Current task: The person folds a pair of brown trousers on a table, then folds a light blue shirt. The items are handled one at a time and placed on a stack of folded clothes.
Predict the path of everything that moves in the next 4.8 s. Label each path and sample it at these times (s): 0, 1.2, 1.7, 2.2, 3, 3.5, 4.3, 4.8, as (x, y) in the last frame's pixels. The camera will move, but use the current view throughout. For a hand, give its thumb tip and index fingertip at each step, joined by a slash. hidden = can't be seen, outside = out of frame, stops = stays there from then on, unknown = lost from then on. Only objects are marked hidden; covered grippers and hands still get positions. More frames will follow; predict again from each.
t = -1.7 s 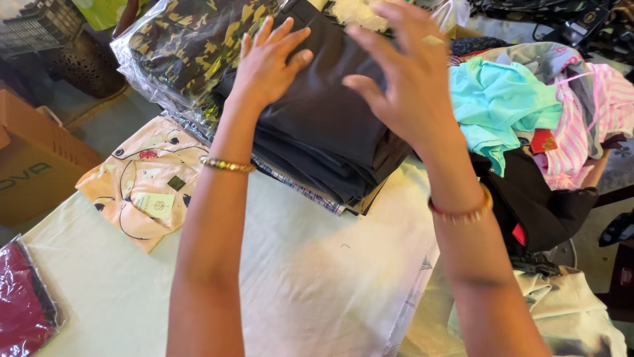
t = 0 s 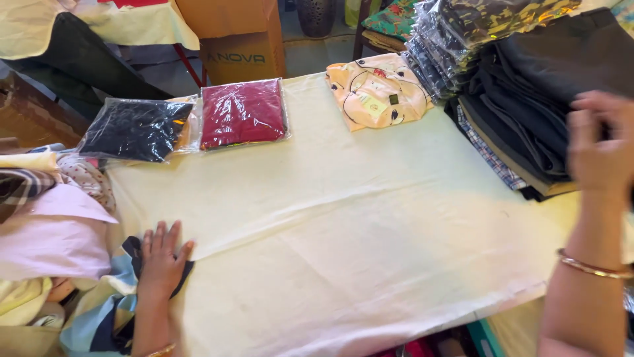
brown trousers: hidden outside outside (133, 169) (289, 176) (296, 177) (301, 215) (303, 219)
left hand: (191, 246)/(176, 223) (7, 229)/(5, 218) unknown
right hand: (584, 115)/(586, 110) (407, 176)/(419, 155) (410, 181)/(423, 158) (413, 179)/(424, 158) (423, 187)/(426, 170) (399, 209)/(385, 196) (469, 209)/(457, 201) (431, 155)/(447, 117)

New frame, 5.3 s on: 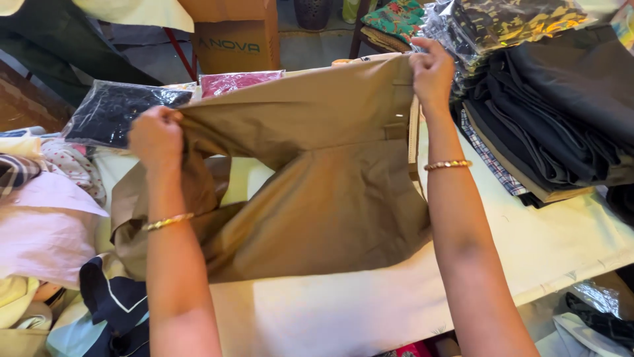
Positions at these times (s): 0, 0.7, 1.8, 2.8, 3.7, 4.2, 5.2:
brown trousers: (292, 178) (278, 185) (274, 186) (278, 198) (295, 199) (302, 195) (310, 195)
left hand: (179, 116)/(169, 113) (351, 226)/(352, 202) (373, 149)/(374, 120) (378, 177)/(388, 165) (372, 183)/(370, 152) (272, 194)/(274, 179) (229, 167)/(233, 169)
right hand: (413, 61)/(414, 48) (390, 194)/(391, 167) (381, 195)/(386, 185) (390, 188)/(402, 179) (428, 171)/(438, 161) (451, 162)/(464, 151) (459, 159)/(475, 152)

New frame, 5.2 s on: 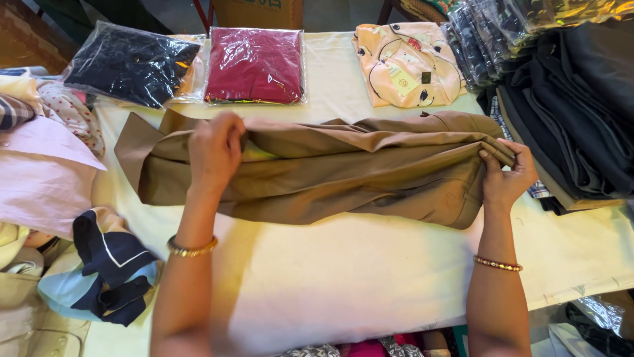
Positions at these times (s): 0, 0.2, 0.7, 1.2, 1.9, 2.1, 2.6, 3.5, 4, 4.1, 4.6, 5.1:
brown trousers: (317, 169) (320, 171) (323, 173) (335, 158) (329, 107) (329, 106) (351, 98) (319, 156) (324, 154) (322, 156) (323, 161) (312, 163)
left hand: (235, 131)/(239, 133) (241, 187)/(247, 186) (225, 185)/(224, 178) (199, 140)/(198, 139) (114, 82)/(99, 65) (143, 53)/(138, 56) (175, 142)/(181, 138) (263, 205)/(267, 183) (253, 208)/(259, 203) (251, 209)/(259, 204) (272, 211)/(282, 208) (386, 167)/(387, 160)
right hand: (481, 148)/(501, 141) (480, 149)/(499, 143) (484, 150)/(505, 142) (512, 111)/(530, 99) (538, 67)/(549, 24) (514, 34)/(527, 12) (524, 145)/(520, 144) (482, 204)/(482, 182) (489, 200)/(488, 196) (484, 205)/(485, 198) (481, 210)/(482, 205) (417, 119)/(409, 115)

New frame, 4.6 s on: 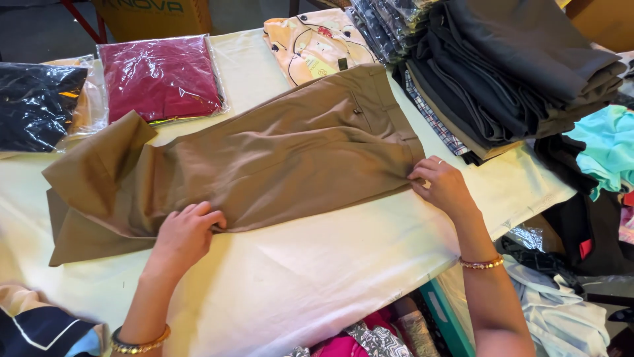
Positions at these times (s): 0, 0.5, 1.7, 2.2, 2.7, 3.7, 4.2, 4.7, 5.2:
brown trousers: (253, 169) (243, 173) (242, 174) (240, 171) (241, 171) (249, 170) (257, 164) (251, 157) (247, 182)
left hand: (210, 234)/(221, 227) (318, 162)/(318, 155) (360, 218)/(371, 189) (356, 200)/(370, 183) (327, 209)/(348, 182) (133, 238)/(137, 208) (57, 164)/(61, 168) (48, 153)/(36, 146) (24, 267)/outside
right hand: (413, 183)/(413, 178) (339, 108)/(331, 105) (379, 107)/(378, 91) (418, 176)/(397, 151) (415, 179)/(399, 156) (417, 181)/(412, 158) (399, 141)/(403, 140) (406, 115)/(410, 105) (412, 152)/(430, 130)

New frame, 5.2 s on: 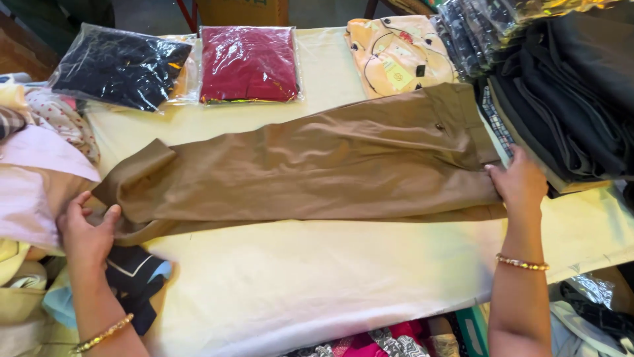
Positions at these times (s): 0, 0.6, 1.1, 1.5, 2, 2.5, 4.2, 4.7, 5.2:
brown trousers: (312, 171) (312, 174) (314, 172) (303, 169) (304, 169) (293, 174) (312, 168) (366, 165) (371, 160)
left hand: (115, 210)/(85, 194) (108, 212)/(96, 199) (87, 207)/(93, 192) (82, 211)/(87, 196) (105, 198)/(91, 199) (60, 213)/(21, 210) (119, 172)/(99, 148) (391, 212)/(400, 182) (276, 164)/(264, 139)
right hand: (481, 168)/(505, 149) (219, 233)/(201, 214) (140, 202)/(127, 182) (108, 204)/(113, 199) (181, 236)/(154, 214) (338, 224)/(324, 192) (485, 216)/(491, 189) (449, 183)/(448, 168) (384, 152)/(391, 120)

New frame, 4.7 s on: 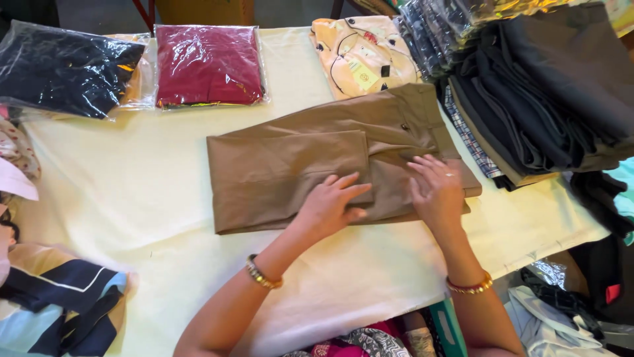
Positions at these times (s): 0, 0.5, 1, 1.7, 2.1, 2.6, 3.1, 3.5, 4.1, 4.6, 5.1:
brown trousers: (332, 164) (337, 158) (340, 160) (311, 169) (315, 170) (305, 166) (287, 169) (297, 174) (296, 175) stops
left hand: (357, 210)/(364, 180) (240, 165)/(226, 139) (235, 168)/(204, 139) (204, 178)/(199, 157) (208, 184)/(204, 159) (209, 189)/(204, 149) (177, 179)/(179, 149) (179, 195)/(180, 167) (321, 194)/(320, 158) (319, 168)/(338, 158) (329, 167)/(340, 163)
right hand: (412, 179)/(411, 164) (350, 149)/(355, 118) (364, 151)/(374, 120) (331, 149)/(331, 121) (306, 142)/(309, 114) (425, 197)/(414, 164) (433, 203)/(415, 182) (417, 221)/(407, 192) (400, 231)/(409, 195) stops

